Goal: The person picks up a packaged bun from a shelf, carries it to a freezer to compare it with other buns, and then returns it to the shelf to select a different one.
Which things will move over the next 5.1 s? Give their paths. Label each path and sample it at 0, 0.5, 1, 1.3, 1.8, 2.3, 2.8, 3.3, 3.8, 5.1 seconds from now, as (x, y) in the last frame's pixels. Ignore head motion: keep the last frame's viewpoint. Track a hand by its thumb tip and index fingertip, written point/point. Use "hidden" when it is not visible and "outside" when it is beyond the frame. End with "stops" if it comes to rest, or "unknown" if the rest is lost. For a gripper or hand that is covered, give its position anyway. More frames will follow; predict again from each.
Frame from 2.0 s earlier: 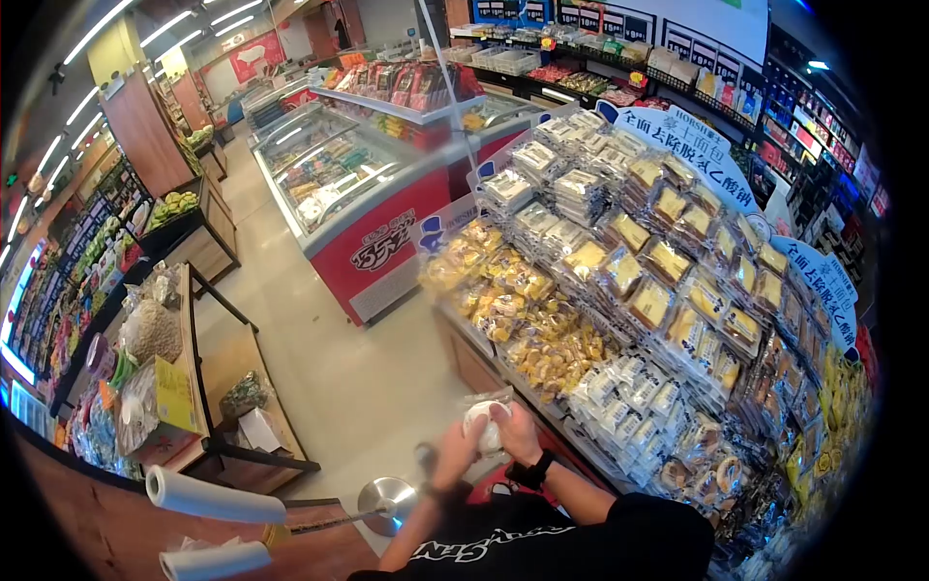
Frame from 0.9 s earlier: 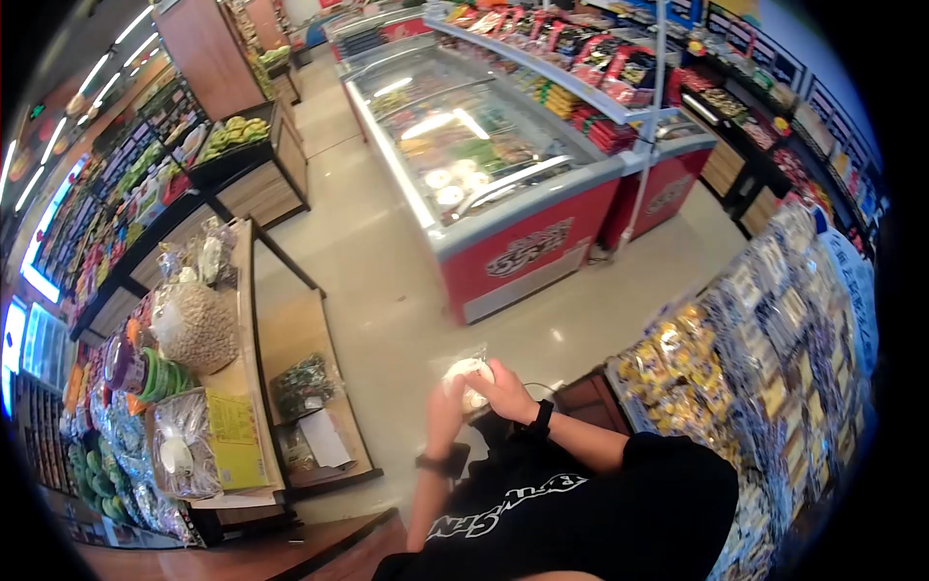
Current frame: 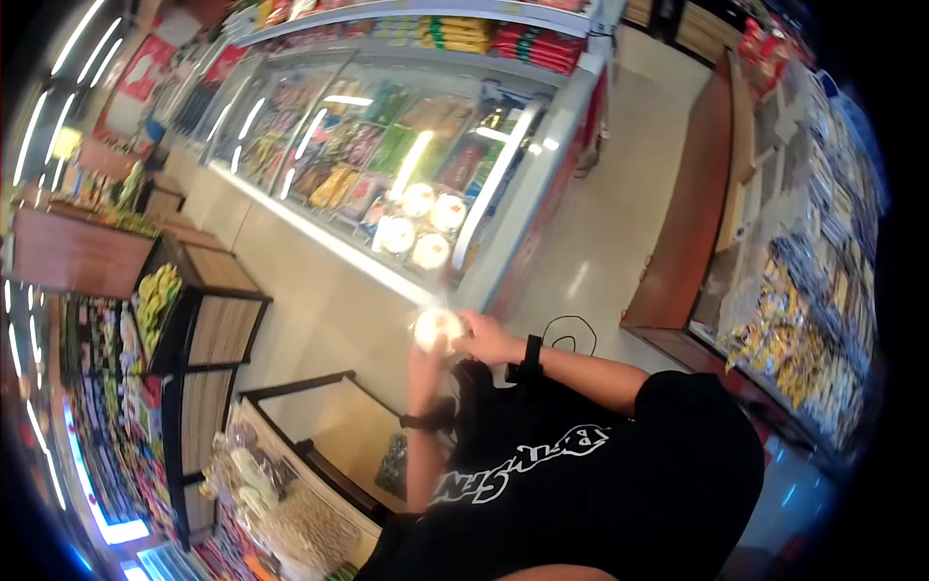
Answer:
round white bun in clear wrapper: (438, 331) (445, 181) (473, 174) (468, 170) hidden hidden hidden hidden hidden hidden
left hand: (443, 333)/(441, 322) (441, 189)/(436, 185) (469, 181)/(467, 162) (465, 177)/(453, 162) (560, 303)/(560, 289) (601, 439)/(613, 420) (672, 433)/(681, 416) (730, 473)/(735, 461) (753, 479)/(756, 469) (816, 497)/(816, 492)
right hand: (453, 336)/(452, 310) (445, 244)/(474, 232) (495, 274)/(521, 280) (524, 314)/(552, 317) (591, 429)/(603, 423) (604, 527)/(604, 526) (664, 516)/(660, 518) (728, 473)/(728, 473) (755, 471)/(755, 465) (802, 505)/(796, 509)

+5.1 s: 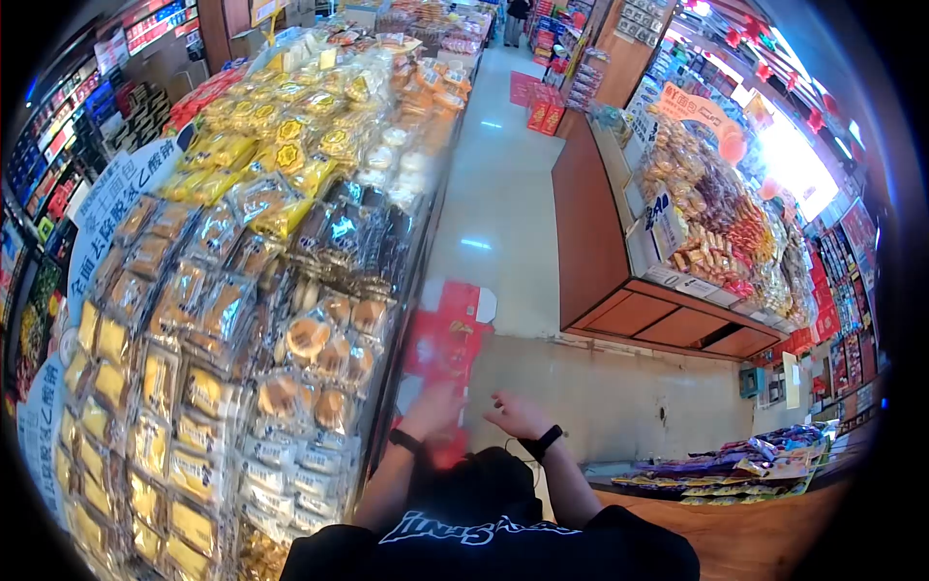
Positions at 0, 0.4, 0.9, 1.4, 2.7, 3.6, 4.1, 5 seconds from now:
round white bun in clear wrapper: hidden (414, 162) (414, 162) (414, 162) (384, 156) (422, 162) (524, 279) (519, 461)
left hand: (468, 399)/(459, 389) (489, 343)/(484, 336) (480, 231)/(475, 232) (438, 163)/(428, 164) (396, 141)/(382, 144) (433, 141)/(435, 158) (547, 269)/(538, 273) (539, 473)/(531, 474)
right hand: (486, 412)/(496, 393) (478, 354)/(469, 347) (544, 253)/(542, 253) (506, 187)/(504, 189) (396, 138)/(394, 134) (440, 144)/(433, 148) (545, 260)/(525, 265) (540, 474)/(527, 475)

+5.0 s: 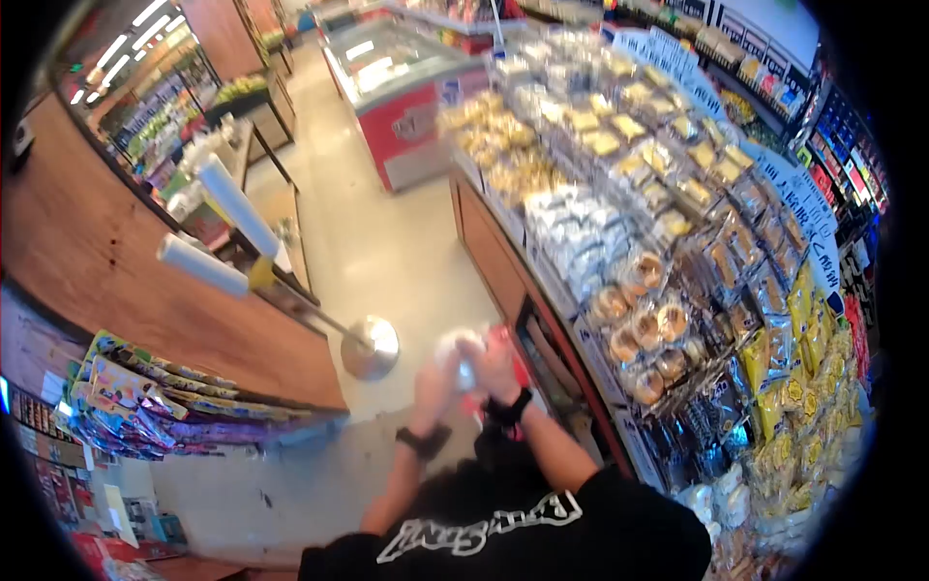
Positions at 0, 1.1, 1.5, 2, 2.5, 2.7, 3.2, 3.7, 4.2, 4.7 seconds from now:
round white bun in clear wrapper: (462, 360) (359, 139) (351, 109) (351, 86) (335, 79) (335, 75) (353, 70) (377, 67) (400, 72) (402, 75)
left hand: (452, 345)/(449, 348) (354, 133)/(362, 139) (349, 107)/(352, 111) (351, 86)/(350, 89) (334, 77)/(336, 80) (334, 72)/(337, 74) (351, 68)/(352, 71) (374, 68)/(376, 69) (396, 72)/(399, 70) (398, 74)/(399, 71)
right hand: (457, 340)/(460, 339) (360, 133)/(364, 138) (354, 102)/(354, 107) (353, 83)/(355, 86) (335, 78)/(339, 80) (336, 74)/(340, 77) (355, 70)/(357, 74) (372, 73)/(379, 75) (374, 75)/(379, 78) (371, 86)/(377, 92)

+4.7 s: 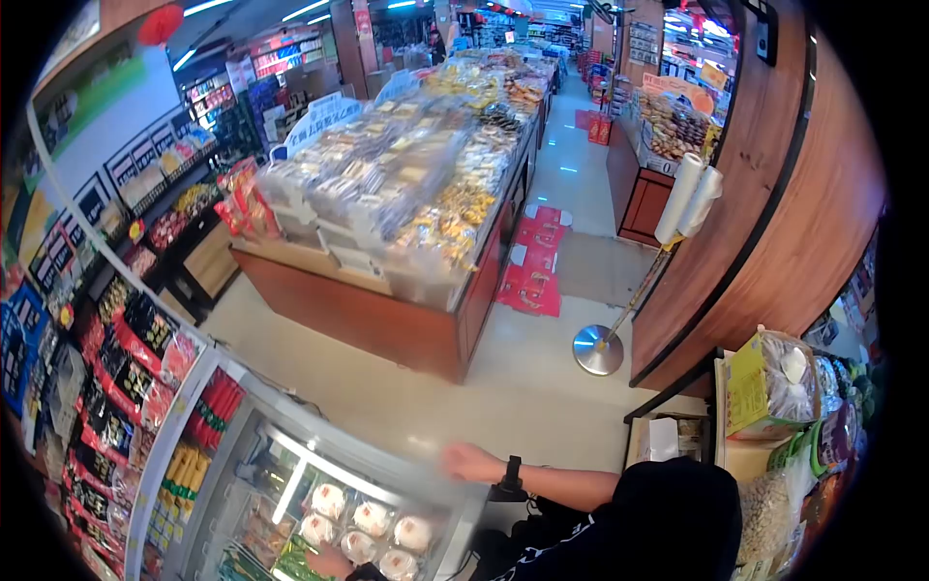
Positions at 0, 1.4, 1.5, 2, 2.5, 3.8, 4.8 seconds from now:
left hand: (321, 538)/(308, 546) (540, 246)/(535, 249) (533, 234)/(528, 237) (537, 224)/(527, 229) (548, 182)/(539, 185) (549, 130)/(544, 134) (537, 113)/(532, 117)
right hand: (442, 463)/(439, 454) (588, 252)/(587, 253) (579, 244)/(581, 242) (561, 207)/(564, 208) (581, 167)/(586, 171) (565, 132)/(566, 135) (555, 109)/(554, 112)

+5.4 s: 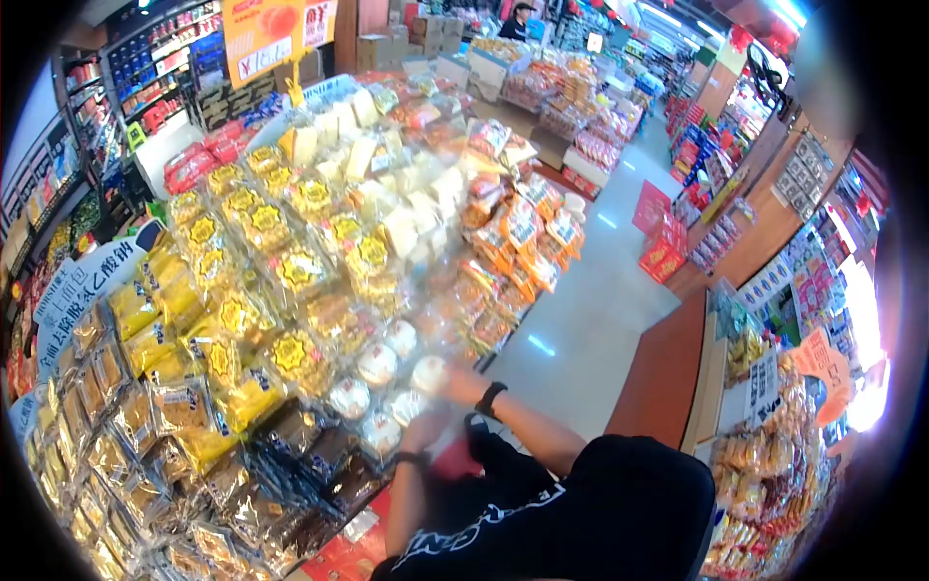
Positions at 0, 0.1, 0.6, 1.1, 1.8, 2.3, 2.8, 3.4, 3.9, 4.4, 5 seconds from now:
round white bun in clear wrapper: (430, 375) (429, 375) (428, 378) (438, 427) outside outside hidden hidden hidden hidden hidden
left hand: (453, 407)/(438, 414) (454, 401)/(441, 414) (440, 379)/(428, 395) (436, 421)/(422, 426) outside outside unknown
right hand: (438, 383)/(441, 369) (432, 377)/(435, 368) (435, 380)/(434, 372) (453, 423)/(430, 422) outside outside unknown

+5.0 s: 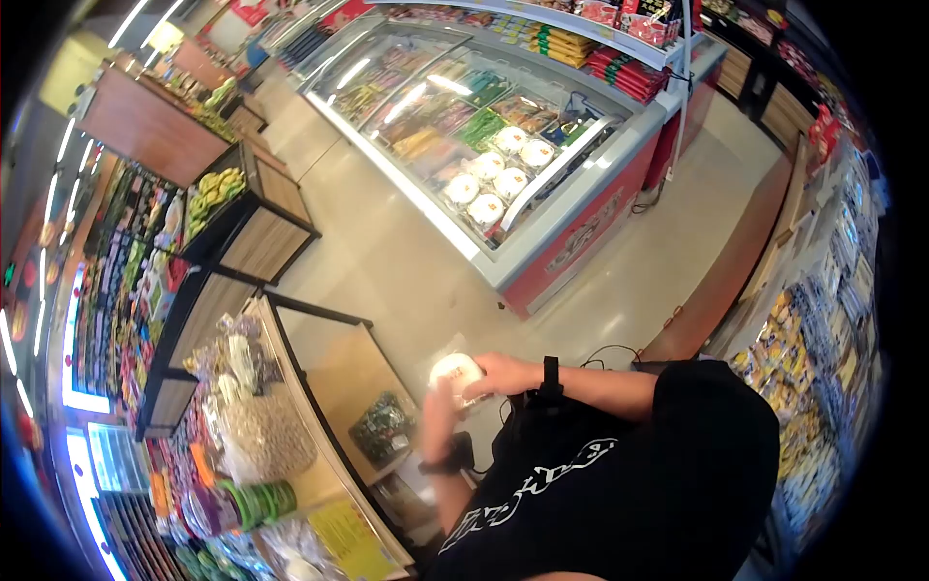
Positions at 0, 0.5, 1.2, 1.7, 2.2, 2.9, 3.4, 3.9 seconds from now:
round white bun in clear wrapper: (456, 378) (440, 232) (505, 154) (532, 146) (531, 148) hidden hidden hidden
left hand: (442, 374)/(459, 378) (436, 254)/(443, 261) (500, 168)/(500, 168) (525, 161)/(526, 149) (540, 225)/(547, 223) (650, 450)/(649, 447) (718, 522)/(725, 513) (722, 536)/(730, 520)
right hand: (463, 392)/(457, 381) (446, 254)/(450, 243) (506, 192)/(523, 188) (514, 243)/(530, 250) (549, 301)/(560, 299) (620, 489)/(621, 484) (671, 546)/(666, 553) (695, 573)/(687, 577)

